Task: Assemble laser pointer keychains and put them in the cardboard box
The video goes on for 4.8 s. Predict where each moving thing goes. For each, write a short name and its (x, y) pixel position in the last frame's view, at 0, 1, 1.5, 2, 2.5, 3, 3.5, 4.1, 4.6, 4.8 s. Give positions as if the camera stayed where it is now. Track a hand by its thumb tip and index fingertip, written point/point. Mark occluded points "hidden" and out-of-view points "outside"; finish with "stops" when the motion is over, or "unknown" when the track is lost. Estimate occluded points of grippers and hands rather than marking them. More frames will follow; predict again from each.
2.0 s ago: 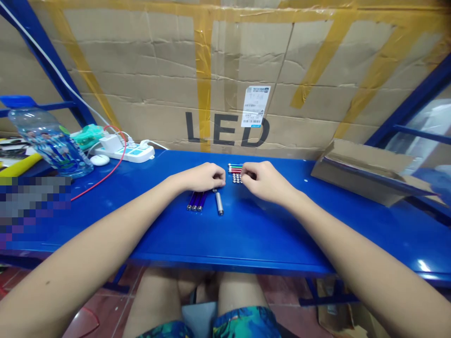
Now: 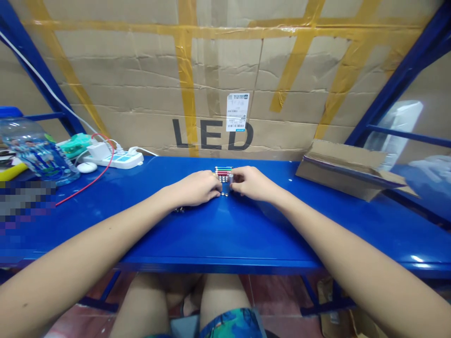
silver laser pointer: (233, 182) (230, 182) (231, 182) (230, 181) (231, 182) (231, 182) (230, 183) (211, 167) (204, 165) (211, 163)
small silver end cap: (199, 193) (199, 193) (199, 193) (199, 193) (199, 193) (199, 193) (199, 193) (199, 193) (208, 188) (228, 166)
silver button battery: (223, 194) (223, 194) (223, 194) (223, 184) (227, 180) hidden hidden hidden hidden hidden
silver button battery: (226, 194) (226, 194) (226, 194) (226, 194) (226, 194) (226, 193) (227, 180) hidden hidden hidden
right hand: (235, 185)/(230, 186) (231, 186)/(225, 187) (233, 186)/(225, 188) (232, 186)/(226, 188) (233, 186)/(225, 187) (234, 185)/(229, 188) (232, 187)/(228, 188) (216, 182)/(218, 180) (210, 186)/(209, 187) (224, 168)/(228, 167)

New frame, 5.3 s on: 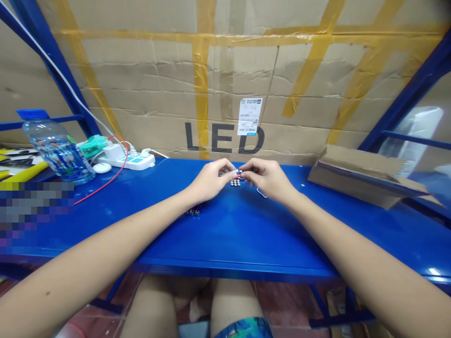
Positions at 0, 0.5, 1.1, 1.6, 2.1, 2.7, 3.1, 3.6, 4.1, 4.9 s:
silver laser pointer: (232, 174) (229, 176) (230, 176) (232, 176) (232, 177) (234, 180) (237, 177) (236, 180) stops
small silver end cap: (240, 173) (240, 175) (239, 175) (240, 175) (241, 177) (242, 180) (243, 177) (242, 181) stops
left hand: (239, 174)/(237, 174) (239, 177)/(236, 177) (239, 178)/(235, 177) (238, 173)/(239, 178) (240, 179)/(238, 180) (240, 182)/(236, 182) (234, 176)/(239, 178) (237, 182)/(238, 183) stops
right hand: (242, 174)/(240, 175) (243, 175)/(239, 171) (243, 177)/(237, 177) (244, 174)/(239, 179) (242, 177)/(248, 188) (243, 180)/(249, 191) (243, 178)/(251, 188) (241, 181)/(248, 191) stops

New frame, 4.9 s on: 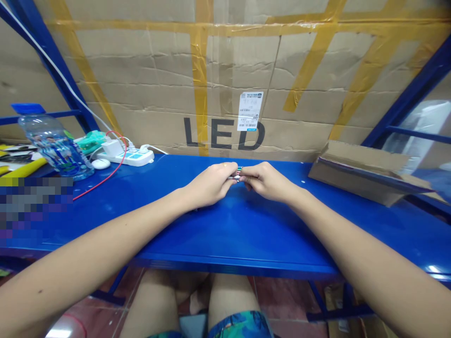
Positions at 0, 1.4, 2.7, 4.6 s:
silver laser pointer: (235, 178) (235, 176) (235, 171) (235, 199)
small silver end cap: (242, 178) (241, 177) (241, 171) (244, 199)
left hand: (236, 179)/(233, 181) (235, 178)/(234, 181) (235, 172)/(236, 172) (290, 150)/(286, 159)
right hand: (242, 179)/(245, 188) (242, 177)/(246, 188) (253, 194)/(253, 196) (259, 169)/(260, 164)

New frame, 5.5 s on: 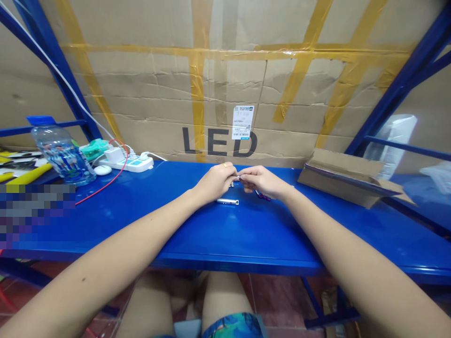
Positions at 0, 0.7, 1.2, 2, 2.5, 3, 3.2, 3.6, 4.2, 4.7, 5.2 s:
silver laser pointer: (227, 202) (227, 202) (233, 182) (232, 182) (228, 174) (230, 174) (230, 170) (234, 175) (236, 177) stops
small silver end cap: (237, 203) (237, 203) (239, 180) (238, 177) (237, 175) (238, 175) (239, 171) hidden hidden hidden hidden
metal carabiner clip: (238, 177) (240, 178) (242, 178) (237, 179) (242, 177) (242, 175) (242, 174) (249, 190) hidden hidden hidden
left hand: (235, 176)/(237, 180) (236, 194)/(233, 192) (235, 183)/(233, 182) (234, 183)/(232, 185) (226, 174)/(228, 175) (226, 172)/(229, 174) (228, 171)/(230, 169) (240, 167)/(237, 170) (209, 142)/(233, 157) stops
right hand: (238, 179)/(239, 183) (244, 175)/(236, 180) (244, 179)/(237, 186) (239, 181)/(234, 189) (243, 175)/(244, 183) (247, 173)/(242, 177) (241, 175)/(238, 173) (237, 180)/(239, 186) stops

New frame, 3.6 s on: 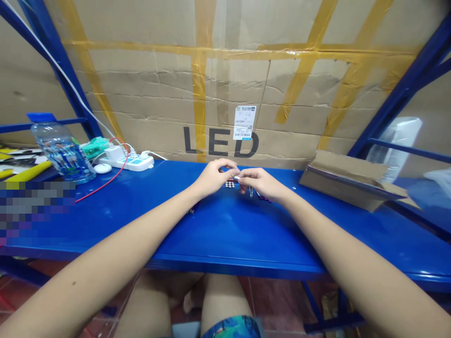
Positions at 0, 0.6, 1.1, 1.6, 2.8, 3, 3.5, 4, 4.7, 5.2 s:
silver laser pointer: (235, 176) (237, 178) (237, 179) (237, 179) (237, 179) (237, 179) (237, 177) (238, 178) (240, 168) (227, 167)
left hand: (241, 167)/(238, 170) (211, 142)/(234, 157) (211, 143)/(234, 159) (212, 144)/(234, 160) (211, 143)/(234, 160) (211, 143)/(234, 160) (212, 143)/(234, 161) (212, 143)/(235, 161) (210, 142)/(222, 157) (205, 149)/(211, 158)
right hand: (238, 180)/(240, 187) (240, 180)/(243, 186) (239, 181)/(242, 187) (238, 181)/(242, 188) (241, 179)/(242, 185) (241, 179)/(242, 185) (241, 178)/(242, 184) (242, 178)/(243, 184) (243, 168)/(245, 174) (228, 169)/(229, 172)

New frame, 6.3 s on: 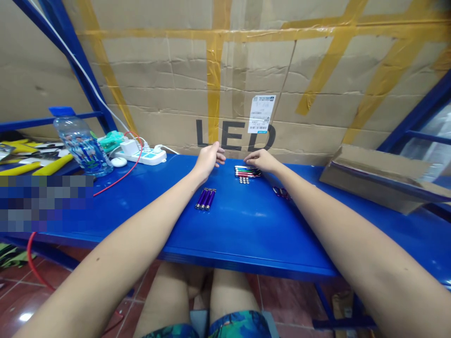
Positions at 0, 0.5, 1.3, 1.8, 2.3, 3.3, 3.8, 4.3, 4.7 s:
purple laser pointer: (211, 199) (210, 200) (221, 204) (221, 201) (228, 189) (279, 167) (278, 168) (278, 169) (262, 182)
left hand: (219, 141)/(225, 152) (216, 148)/(219, 154) (215, 151)/(220, 155) (216, 152)/(220, 155) (220, 152)/(223, 158) (240, 176)/(242, 180) (238, 179)/(241, 184) (235, 185)/(244, 193) (239, 188)/(246, 194)
right hand: (248, 161)/(243, 162) (217, 195)/(210, 195) (224, 191)/(214, 195) (229, 188)/(221, 194) (235, 205)/(234, 205) (276, 173)/(278, 171) (275, 175)/(277, 173) (275, 176)/(277, 174) (267, 183)/(257, 177)

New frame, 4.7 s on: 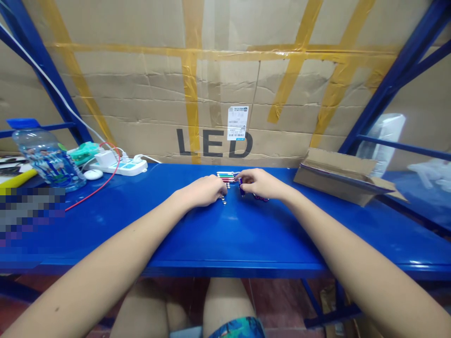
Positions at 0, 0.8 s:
left hand: (219, 194)/(226, 200) (232, 185)/(235, 187)
right hand: (244, 187)/(235, 183) (240, 192)/(233, 191)

